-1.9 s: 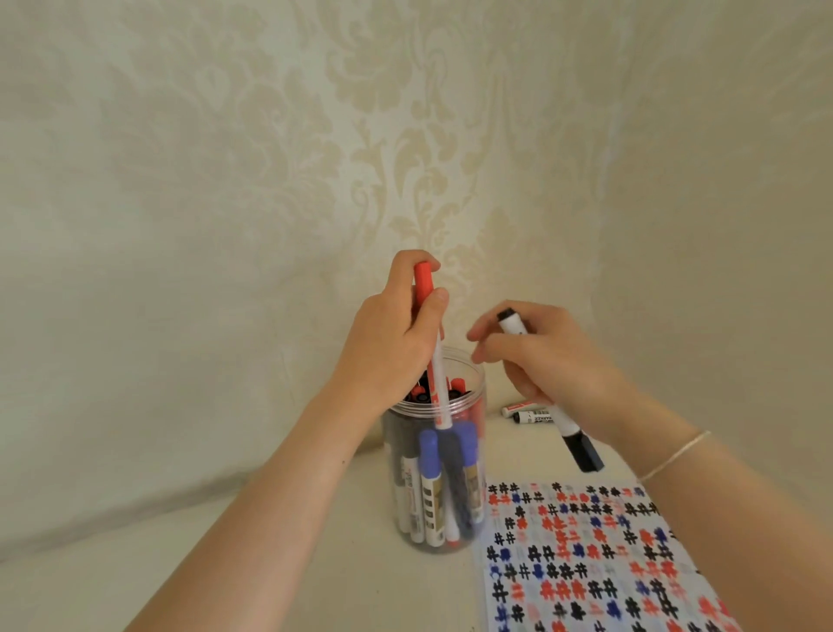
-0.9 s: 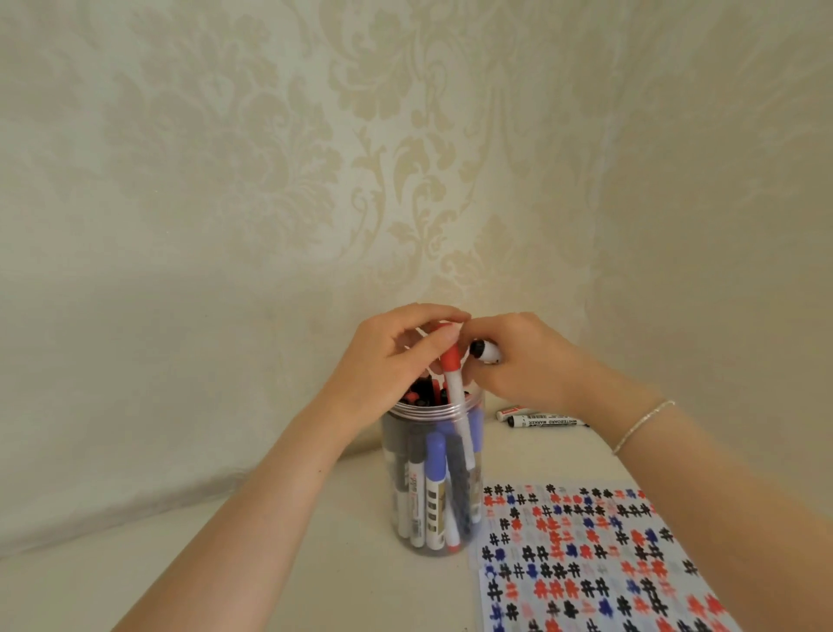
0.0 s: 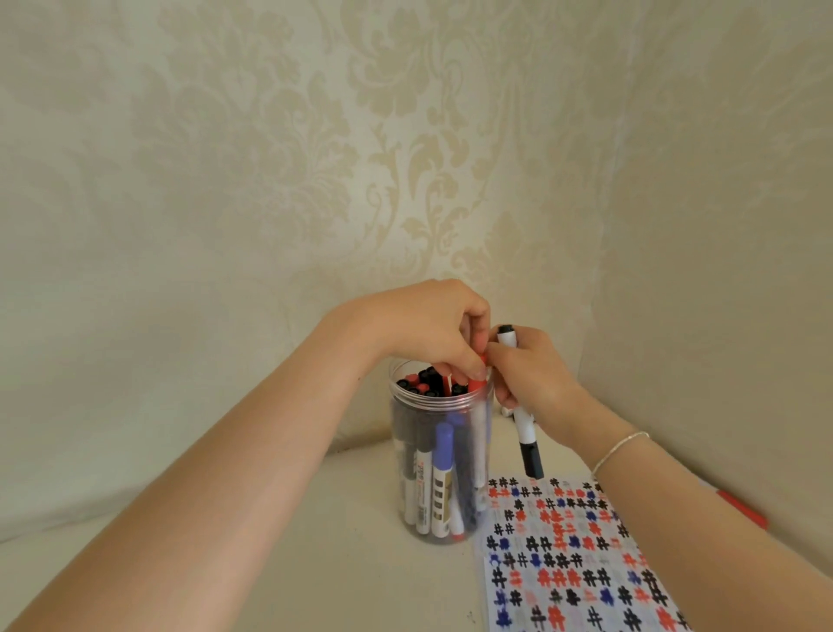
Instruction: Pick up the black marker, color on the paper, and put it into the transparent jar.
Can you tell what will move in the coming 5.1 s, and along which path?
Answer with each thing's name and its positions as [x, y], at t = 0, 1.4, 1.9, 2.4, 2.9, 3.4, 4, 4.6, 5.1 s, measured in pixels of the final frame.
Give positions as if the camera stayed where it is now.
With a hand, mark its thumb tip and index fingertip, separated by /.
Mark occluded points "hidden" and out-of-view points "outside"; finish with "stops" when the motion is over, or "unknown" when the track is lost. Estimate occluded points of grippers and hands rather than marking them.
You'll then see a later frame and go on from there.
red-capped white marker: [479, 424] [486, 383] [489, 389] [491, 388] [492, 403] [494, 450] stops
black-capped white marker: [519, 401] [514, 323] [523, 325] [523, 325] [520, 340] [517, 362] [591, 400] [622, 348] [691, 391]
left hand: [483, 376]/[477, 354] [484, 421]/[474, 407] [476, 440]/[477, 422] [476, 438]/[482, 428] [489, 406]/[471, 400] [492, 397]/[481, 402] [498, 336]/[499, 337] [605, 372]/[604, 378] [661, 446]/[615, 426]
right hand: [485, 354]/[478, 361] [466, 324]/[483, 340] [477, 323]/[490, 342] [476, 324]/[489, 343] [474, 343]/[486, 356] [488, 373]/[488, 393] [562, 344]/[544, 337] [565, 336]/[599, 356] [636, 366]/[668, 390]

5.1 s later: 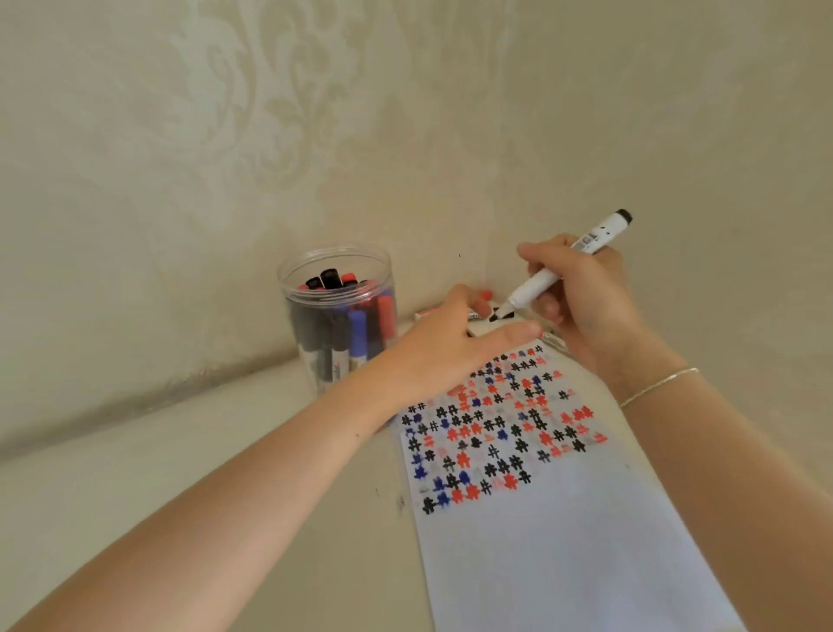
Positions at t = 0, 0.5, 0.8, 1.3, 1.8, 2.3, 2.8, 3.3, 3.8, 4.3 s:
black-capped white marker: [562, 265] [600, 411] [590, 413] [588, 415] [589, 416] [585, 414] [619, 412] [579, 416] [547, 408] [534, 356]
left hand: [535, 318]/[502, 310] [519, 404]/[489, 416] [521, 413]/[486, 419] [520, 415]/[485, 422] [520, 413]/[486, 423] [522, 413]/[485, 423] [524, 414]/[527, 386] [547, 434]/[545, 414] [516, 398]/[508, 418] [515, 340]/[498, 343]
right hand: [517, 248]/[543, 265] [533, 413]/[552, 427] [543, 428]/[549, 432] [544, 430]/[556, 441] [538, 428]/[549, 443] [539, 424]/[557, 439] [589, 382]/[585, 398] [558, 389]/[561, 408] [581, 373]/[570, 399] [563, 341]/[571, 368]

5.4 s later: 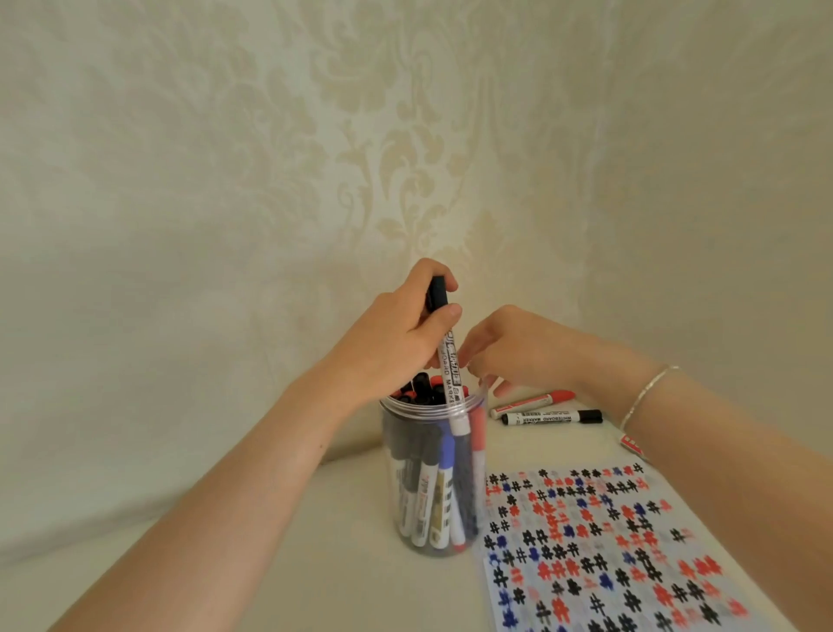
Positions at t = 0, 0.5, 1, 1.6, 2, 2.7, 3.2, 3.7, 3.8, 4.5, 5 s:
black-capped white marker: [448, 354] [462, 449] [464, 480] stops
black-capped white marker: [552, 417] [552, 417] [552, 417] [548, 426] [597, 339] [653, 398] [735, 513] [726, 554] [722, 552] [729, 555] [722, 552]
left hand: [457, 301]/[459, 289] [473, 375]/[480, 372] [481, 423]/[471, 421] [482, 420]/[470, 419] [608, 365]/[573, 318] [645, 427]/[659, 449] [615, 513]/[586, 524] [644, 563]/[581, 547] [641, 562]/[582, 550] [641, 564]/[579, 552] [635, 555]/[582, 544]
right hand: [479, 358]/[450, 365] [476, 362]/[452, 360] [492, 362]/[479, 354] [541, 418]/[530, 413] [604, 312]/[613, 314] [598, 399]/[632, 415] [638, 508]/[671, 532] [666, 568]/[688, 571] [668, 569]/[687, 575] [671, 573]/[681, 576] [672, 570]/[692, 579]

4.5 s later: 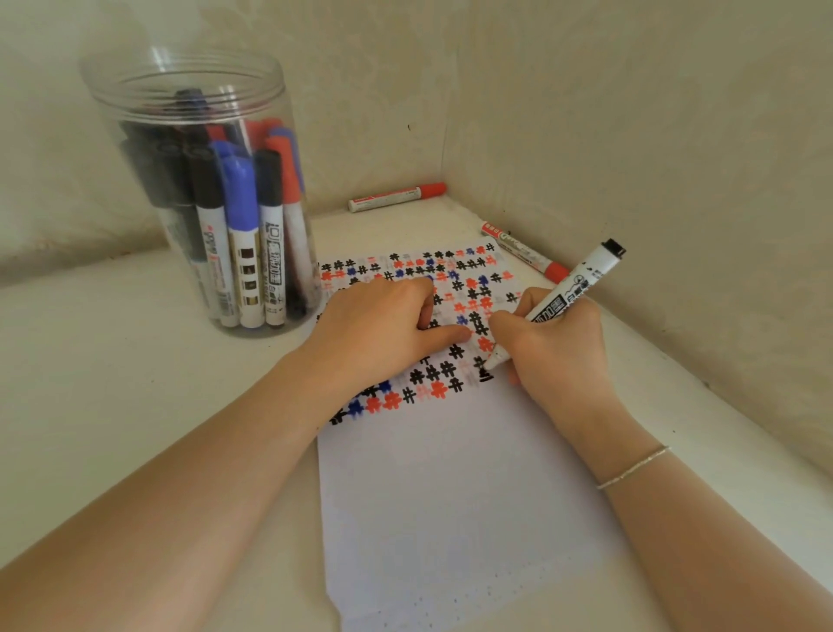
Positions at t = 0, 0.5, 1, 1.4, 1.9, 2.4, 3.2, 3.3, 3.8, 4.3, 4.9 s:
black-capped white marker: [554, 306] [550, 304] [577, 299] [541, 306] [505, 316] [459, 183] outside outside outside outside outside
left hand: [475, 324]/[419, 322] [470, 316]/[423, 314] [474, 323]/[462, 291] [485, 343]/[479, 313] [465, 295]/[461, 314] [444, 149]/[415, 176] outside outside outside outside outside
right hand: [500, 327]/[508, 327] [502, 325]/[516, 327] [549, 269]/[550, 278] [518, 276]/[543, 302] [540, 255]/[533, 305] [496, 139]/[525, 209] [261, 81]/[237, 101] [250, 95]/[230, 112] [256, 93]/[244, 122] [242, 109]/[253, 128] [247, 138]/[253, 155]

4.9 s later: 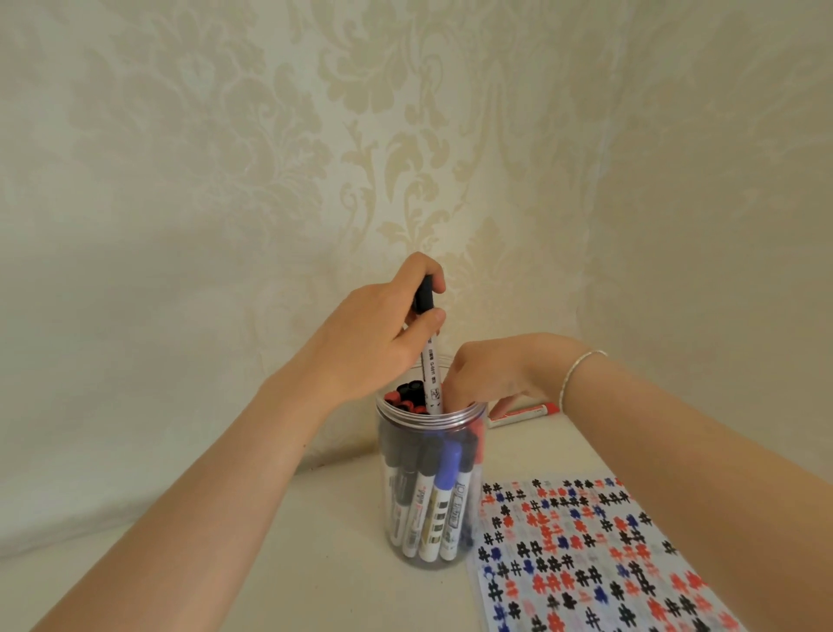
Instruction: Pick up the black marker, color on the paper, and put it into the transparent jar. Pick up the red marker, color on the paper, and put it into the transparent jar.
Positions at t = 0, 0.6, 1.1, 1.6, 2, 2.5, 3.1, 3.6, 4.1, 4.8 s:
black-capped white marker: [429, 348] [427, 348] [428, 407] hidden hidden hidden hidden hidden hidden hidden
red-capped white marker with red label: [523, 414] [523, 414] [523, 414] [523, 414] [526, 423] [562, 300] [632, 332] [709, 369] [753, 491] [727, 582]
paper sheet with colored hash marks: [592, 573] [592, 573] [592, 573] [592, 573] [592, 573] [592, 573] [592, 573] [592, 573] outside outside
left hand: [441, 311]/[443, 292] [439, 312]/[438, 294] [430, 375]/[442, 370] [473, 347]/[478, 347] [474, 347]/[479, 355] [554, 334]/[516, 306] [611, 369]/[622, 412] [683, 433]/[635, 451] outside/[648, 562] outside/[646, 565]
right hand: [448, 414]/[443, 417] [442, 426]/[438, 415] [455, 412]/[442, 413] [535, 399]/[510, 393] [516, 414]/[506, 411] [563, 283]/[571, 287] [562, 332]/[597, 356] [649, 352]/[661, 377] [661, 496]/[695, 504] [667, 586]/[696, 612]

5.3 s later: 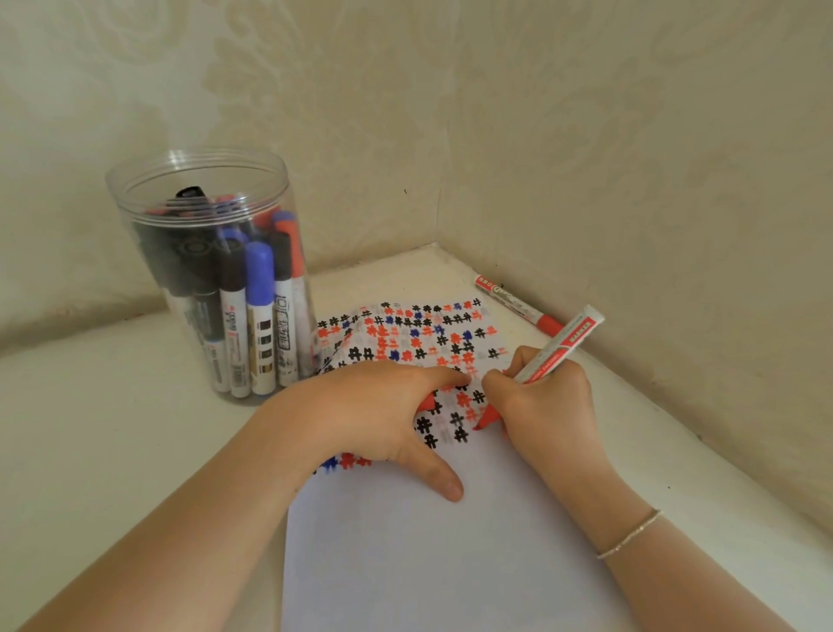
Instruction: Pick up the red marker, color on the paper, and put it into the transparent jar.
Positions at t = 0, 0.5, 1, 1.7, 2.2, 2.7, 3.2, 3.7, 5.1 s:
red-capped white marker with red label: [540, 367] [542, 370] [539, 368] [536, 369] [503, 372] [476, 350] [469, 167] outside [151, 74]
left hand: [467, 495]/[482, 370] [473, 497]/[486, 372] [470, 494]/[487, 371] [459, 478]/[439, 407] [495, 410]/[475, 396] [449, 296]/[434, 375] [441, 120]/[429, 158] outside outside
right hand: [492, 381]/[512, 394] [491, 382]/[506, 399] [492, 379]/[509, 395] [506, 341]/[515, 365] [504, 329]/[478, 369] [487, 318]/[508, 346] [496, 152]/[518, 169] [261, 53]/[257, 65] [270, 205]/[277, 222]

